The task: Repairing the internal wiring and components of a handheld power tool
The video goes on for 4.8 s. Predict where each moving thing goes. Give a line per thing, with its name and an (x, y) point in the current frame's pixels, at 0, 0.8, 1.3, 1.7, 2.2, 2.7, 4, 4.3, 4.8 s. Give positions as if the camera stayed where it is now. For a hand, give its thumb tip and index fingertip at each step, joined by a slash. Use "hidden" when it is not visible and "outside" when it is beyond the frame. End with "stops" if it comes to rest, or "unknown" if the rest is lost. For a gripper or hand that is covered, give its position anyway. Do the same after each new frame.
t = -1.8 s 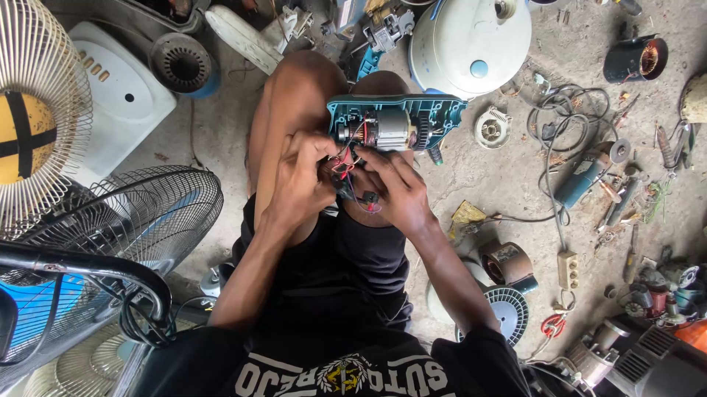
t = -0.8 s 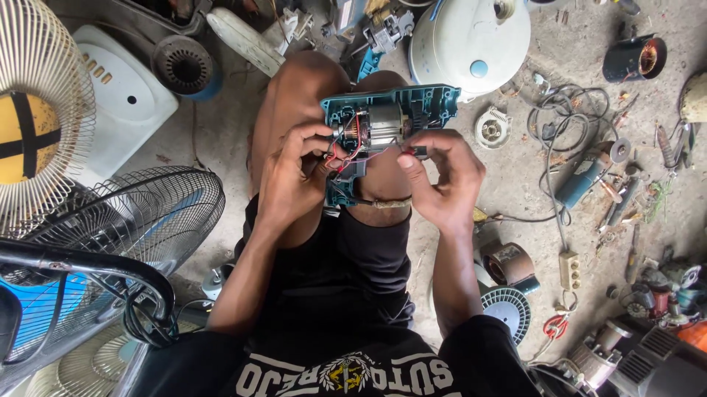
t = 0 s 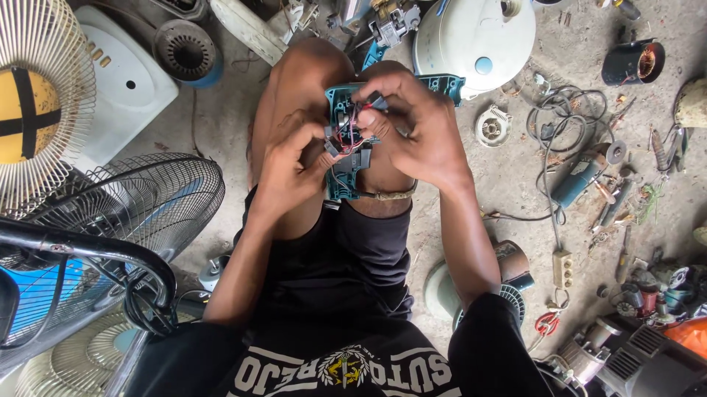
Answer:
opened teal power drill with motor and wiring: (369, 124) (375, 123) (362, 124) (373, 121) (382, 117) (389, 114) (388, 111) (383, 121) (377, 123)
left hand: (341, 147)/(326, 144) (319, 121)/(311, 88) (340, 153)/(340, 121) (354, 163)/(360, 143) (311, 132)/(315, 135) (347, 137)/(346, 115) (339, 105)/(338, 103) (340, 96)/(339, 91) (354, 93)/(335, 88)
right hand: (360, 118)/(363, 98) (357, 130)/(348, 119) (342, 95)/(342, 85) (390, 102)/(397, 85) (416, 142)/(417, 133) (403, 160)/(412, 154) (394, 142)/(387, 133) (370, 88)/(356, 59) (362, 80)/(348, 73)

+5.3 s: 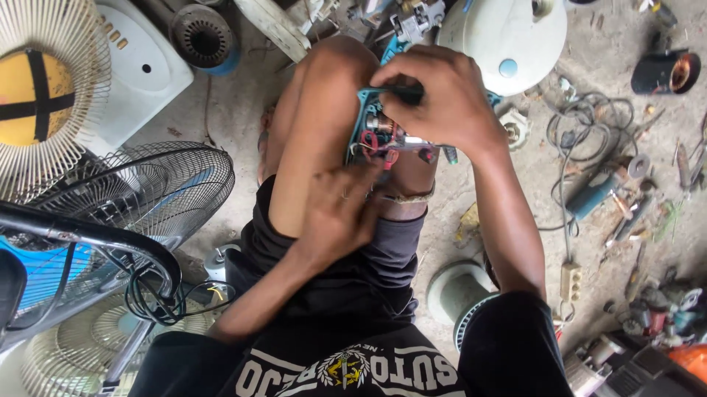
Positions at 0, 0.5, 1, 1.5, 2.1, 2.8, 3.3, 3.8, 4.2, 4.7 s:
opened teal power drill with motor and wiring: (389, 135) (405, 134) (410, 131) (396, 131) (399, 129) (412, 130) (417, 124) (411, 129) (410, 132) (415, 125)
left hand: (381, 197)/(381, 165) (345, 154)/(351, 139) (363, 150)/(366, 128) (350, 140)/(350, 127) (351, 164)/(350, 136) (365, 164)/(360, 138) (366, 158)/(364, 131) (363, 158)/(365, 128) (366, 166)/(374, 141) (368, 165)/(375, 135)
right hand: (387, 93)/(373, 82) (425, 95)/(421, 82) (423, 90)/(409, 77) (411, 86)/(399, 73) (425, 81)/(414, 71) (436, 89)/(425, 75) (441, 82)/(430, 68) (436, 89)/(428, 75) (429, 89)/(421, 79) (433, 82)/(424, 72)

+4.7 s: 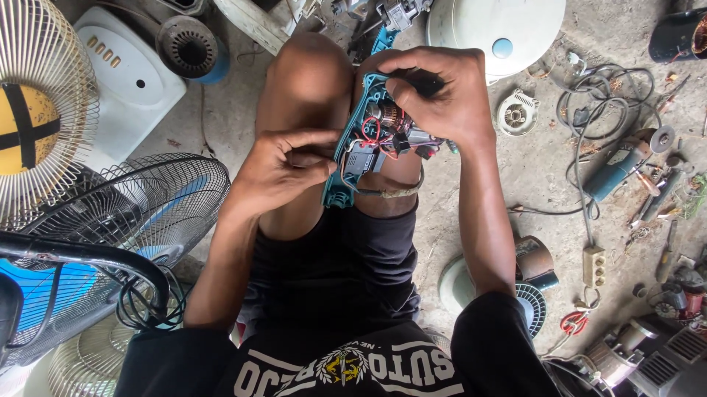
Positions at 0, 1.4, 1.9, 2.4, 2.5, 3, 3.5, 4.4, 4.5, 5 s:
opened teal power drill with motor and wiring: (381, 125) (375, 134) (375, 136) (390, 139) (387, 137) (383, 122) (390, 120) (382, 118) (382, 121) (384, 127)
left hand: (338, 169)/(345, 137) (334, 164)/(336, 136) (335, 156)/(342, 120) (337, 153)/(349, 132) (343, 166)/(357, 141) (341, 152)/(341, 144) (337, 130)/(355, 123) (331, 136)/(318, 156) (338, 143)/(320, 162) (334, 145)/(340, 163)
right hand: (394, 78)/(382, 68) (385, 93)/(368, 79) (388, 94)/(375, 80) (380, 97)/(365, 86) (378, 94)/(367, 83) (364, 161)/(358, 146) (390, 146)/(399, 128) (357, 180)/(368, 169) (355, 183)/(364, 169) (370, 164)/(381, 156)

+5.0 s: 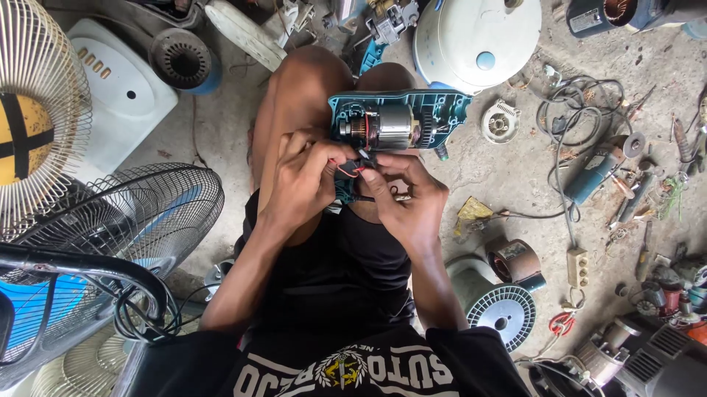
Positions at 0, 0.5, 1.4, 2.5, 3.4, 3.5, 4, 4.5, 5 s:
left hand: (334, 149)/(340, 166) (335, 185)/(333, 136) (340, 165)/(334, 137) (322, 181)/(297, 166) (311, 122)/(306, 122) (328, 123)/(318, 120) (343, 220)/(353, 211) (312, 174)/(315, 157) (330, 165)/(329, 158)
right hand: (369, 167)/(379, 159) (369, 168)/(367, 160) (383, 176)/(385, 170) (391, 179)/(386, 173) (341, 183)/(347, 189) (340, 181)/(347, 187) (354, 192)/(341, 173) (338, 200)/(349, 185) (370, 175)/(374, 194)

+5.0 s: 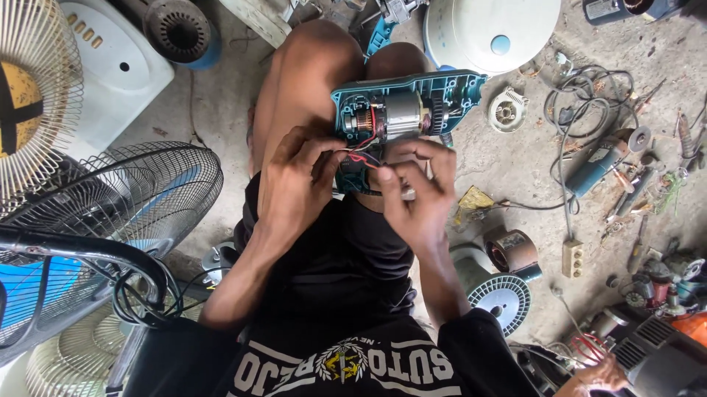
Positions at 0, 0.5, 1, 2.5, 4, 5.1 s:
opened teal power drill with motor and wiring: (389, 121) (395, 122) (395, 122) (409, 117) (415, 114) (413, 111)
left hand: (343, 151)/(343, 143) (352, 156)/(352, 156) (353, 156)/(356, 158) (359, 149)/(359, 147) (365, 146)/(369, 143) (366, 157)/(374, 146)
right hand: (387, 163)/(388, 182) (361, 180)/(380, 204) (376, 154)/(398, 186) (381, 154)/(393, 161) (386, 172)/(386, 157) (367, 153)/(379, 148)

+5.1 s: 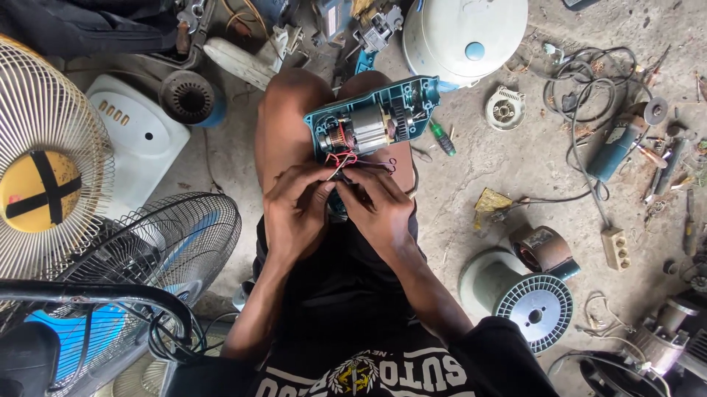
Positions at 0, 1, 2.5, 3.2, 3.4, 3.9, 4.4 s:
left hand: (335, 179)/(338, 169) (335, 170)/(328, 151) (277, 167)/(291, 160) (287, 150)/(298, 137) (284, 139)/(295, 130) (274, 145)/(281, 132) (311, 177)/(312, 160)
right hand: (334, 176)/(342, 170) (339, 176)/(338, 166) (360, 174)/(376, 201) (349, 167)/(346, 164) (346, 161)/(344, 160) (336, 158)/(331, 153) (326, 187)/(325, 174)

